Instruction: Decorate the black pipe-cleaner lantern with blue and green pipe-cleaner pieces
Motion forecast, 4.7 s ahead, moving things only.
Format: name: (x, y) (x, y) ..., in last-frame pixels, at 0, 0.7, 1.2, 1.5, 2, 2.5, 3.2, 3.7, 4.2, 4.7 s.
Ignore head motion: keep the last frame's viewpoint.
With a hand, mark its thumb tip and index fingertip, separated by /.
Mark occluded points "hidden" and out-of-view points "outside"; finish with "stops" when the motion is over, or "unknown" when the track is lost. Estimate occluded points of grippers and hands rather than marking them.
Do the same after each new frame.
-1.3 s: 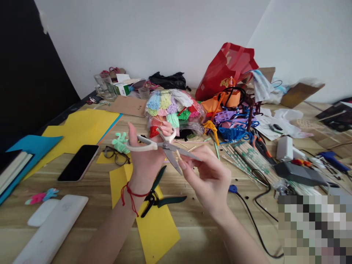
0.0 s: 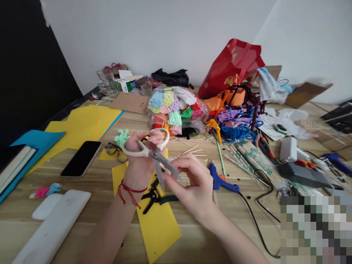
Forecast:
white-handled scissors: (153, 154) (145, 141) (160, 169) (157, 169) (157, 169) hidden hidden hidden hidden hidden
green-handled pruning shears: (155, 197) (155, 197) (155, 197) (155, 197) (154, 195) (160, 180) (201, 144) (210, 156) (209, 158) (212, 164)
short wooden stick: (184, 158) (186, 159) (193, 160) (186, 151) (160, 126) (172, 139) (181, 145) (192, 149) (204, 157) hidden
thin pale pink strip: hidden (161, 161) (178, 161) (178, 160) (180, 161) (180, 161) (180, 161) (180, 161) hidden hidden
left hand: (149, 131)/(149, 132) (150, 123)/(148, 126) (175, 157)/(174, 151) (179, 143)/(181, 152) (164, 131)/(167, 137) (173, 148)/(175, 151) (178, 153)/(188, 161) (184, 155)/(202, 159) (195, 163)/(214, 164) (195, 169)/(217, 173)
right hand: (164, 173)/(167, 173) (178, 165)/(186, 163) (187, 160)/(195, 165) (181, 155)/(190, 155) (153, 201)/(155, 182) (165, 190)/(162, 183) (201, 169)/(185, 141) (208, 167)/(200, 139) (208, 172)/(204, 139) (209, 171)/(205, 141)

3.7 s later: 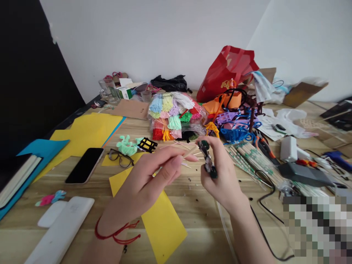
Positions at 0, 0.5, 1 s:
short wooden stick: (189, 153) (201, 160) hidden
left hand: (182, 159)/(199, 162) (193, 166)/(210, 167) (193, 172)/(213, 175)

